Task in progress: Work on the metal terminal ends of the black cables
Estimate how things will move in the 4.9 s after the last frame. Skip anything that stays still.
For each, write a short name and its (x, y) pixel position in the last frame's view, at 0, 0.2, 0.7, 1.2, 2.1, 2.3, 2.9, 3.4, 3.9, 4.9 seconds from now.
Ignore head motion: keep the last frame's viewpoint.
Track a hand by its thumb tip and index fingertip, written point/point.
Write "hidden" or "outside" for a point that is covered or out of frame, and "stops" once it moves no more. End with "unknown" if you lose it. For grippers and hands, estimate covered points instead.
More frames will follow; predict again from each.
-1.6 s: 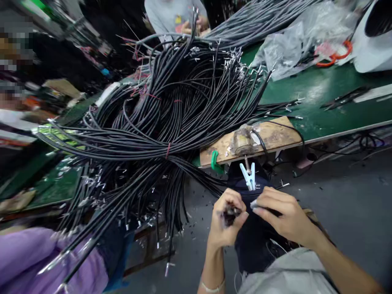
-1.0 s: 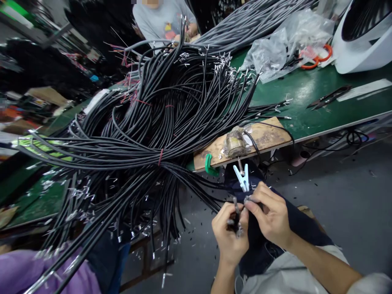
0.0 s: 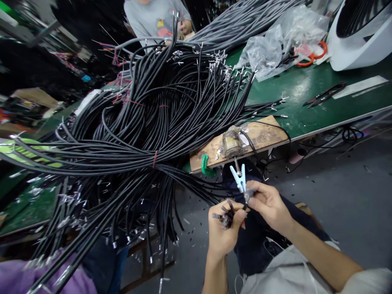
bunch of black cables with metal ends: (228, 217) (228, 215) (226, 214) (225, 207) (234, 222) (229, 224) (230, 222) (233, 220) stops
left hand: (244, 207)/(247, 217) (249, 210)/(247, 214) (248, 208)/(242, 209) (244, 200)/(244, 201) (245, 214)/(250, 210) (240, 208)/(244, 213) (242, 207)/(245, 208) (247, 209)/(247, 208) (242, 208)/(248, 214) (243, 205)/(248, 222)
right hand: (247, 200)/(247, 200) (248, 205)/(251, 207) (241, 166)/(236, 181) (246, 160)/(238, 176) (245, 188)/(244, 197) (242, 165)/(241, 183) (258, 165)/(248, 175) (248, 200)/(250, 208) (249, 195)/(247, 204) (254, 196)/(253, 186)

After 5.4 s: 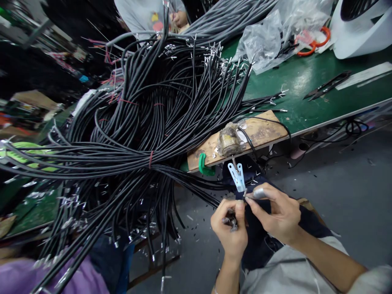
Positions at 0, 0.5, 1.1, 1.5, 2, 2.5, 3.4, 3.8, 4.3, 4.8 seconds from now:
bunch of black cables with metal ends: (232, 220) (234, 216) (233, 213) (239, 219) (243, 221) (235, 221) (226, 214) (229, 207) (226, 218) (231, 232)
left hand: (240, 202)/(245, 212) (242, 199)/(246, 208) (244, 199)/(246, 210) (252, 210)/(255, 218) (253, 211)/(255, 219) (243, 206)/(248, 218) (241, 204)/(239, 209) (242, 196)/(242, 203) (239, 207)/(244, 216) (244, 215)/(248, 217)
right hand: (250, 200)/(253, 195) (253, 194)/(252, 189) (250, 196)/(250, 202) (252, 195)/(261, 201) (252, 206)/(262, 210) (250, 206)/(246, 205) (230, 168)/(242, 181) (240, 158)/(233, 177) (247, 205)/(243, 200) (243, 179)/(250, 193)

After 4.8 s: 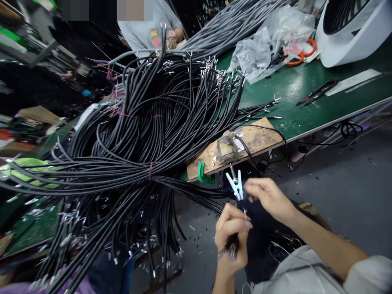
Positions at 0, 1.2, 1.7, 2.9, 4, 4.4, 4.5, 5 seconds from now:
bunch of black cables with metal ends: (232, 243) (230, 223) (235, 229) (229, 227) (225, 218) (236, 226) (239, 227) (233, 227)
left hand: (244, 223)/(248, 226) (245, 214)/(244, 220) (245, 219)/(245, 221) (248, 217)/(249, 221) (241, 211)/(243, 213) (252, 216)/(252, 217) (249, 214)/(250, 217) (242, 211)/(246, 230)
right hand: (241, 186)/(249, 201) (254, 208)/(252, 204) (246, 206)/(248, 215) (250, 213)/(250, 214) (249, 170)/(244, 187) (251, 208)/(252, 214) (252, 204)/(253, 212) (249, 201)/(246, 206)

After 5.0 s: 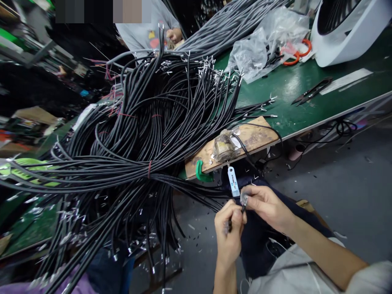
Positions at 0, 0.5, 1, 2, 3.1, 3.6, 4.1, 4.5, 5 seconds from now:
bunch of black cables with metal ends: (230, 222) (235, 221) (229, 220) (223, 214) (231, 224) (224, 225) (227, 223) (224, 223) (224, 210)
left hand: (239, 207)/(243, 226) (248, 210)/(244, 225) (246, 213)/(243, 217) (237, 207)/(241, 208) (240, 211)/(243, 217) (230, 207)/(234, 229) (240, 210)/(245, 223) (243, 214)/(241, 217) (239, 202)/(241, 205)
right hand: (245, 197)/(243, 202) (246, 199)/(250, 207) (243, 203)/(248, 204) (246, 162)/(238, 177) (241, 202)/(246, 214) (240, 203)/(237, 204) (243, 203)/(245, 206) (240, 187)/(250, 191) (233, 168)/(228, 183)

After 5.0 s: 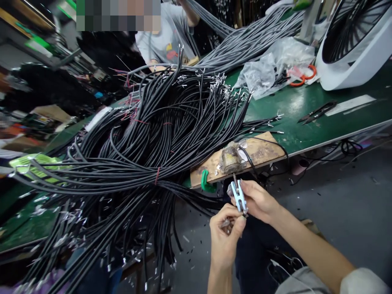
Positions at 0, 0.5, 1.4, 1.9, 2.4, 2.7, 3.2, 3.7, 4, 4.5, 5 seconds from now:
bunch of black cables with metal ends: (227, 225) (231, 230) (236, 235) (237, 240) (237, 238) (235, 236) (236, 235) (231, 236) (227, 237) (226, 230) (236, 251)
left hand: (243, 218)/(245, 220) (248, 222)/(252, 229) (246, 225)/(251, 240) (251, 227)/(255, 241) (247, 224)/(250, 234) (243, 222)/(249, 236) (243, 222)/(249, 240) (252, 234)/(253, 238) (246, 229)/(244, 234) (243, 224)/(244, 227) (249, 239)/(252, 245)
right hand: (240, 181)/(233, 196) (257, 200)/(258, 208) (248, 214)/(247, 219) (254, 199)/(258, 214) (250, 215)/(248, 219) (248, 213)/(247, 219) (245, 216)/(248, 222) (253, 230)/(256, 231) (242, 189)/(246, 200) (241, 184)/(233, 201) (264, 235)/(250, 242)

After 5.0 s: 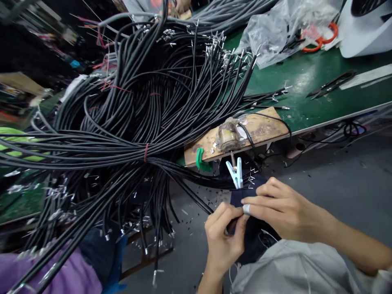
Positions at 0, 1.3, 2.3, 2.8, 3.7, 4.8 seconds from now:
bunch of black cables with metal ends: (232, 225) (228, 217) (222, 201) (225, 209) (232, 211) (229, 213)
left hand: (244, 214)/(247, 219) (235, 202)/(239, 224) (239, 194)/(236, 201) (239, 203)/(242, 205) (244, 201)/(247, 210) (240, 201)/(241, 208)
right hand: (260, 211)/(246, 217) (248, 199)/(243, 195) (237, 156)/(224, 171) (264, 168)/(256, 168) (244, 190)/(243, 196) (244, 192)/(245, 184)

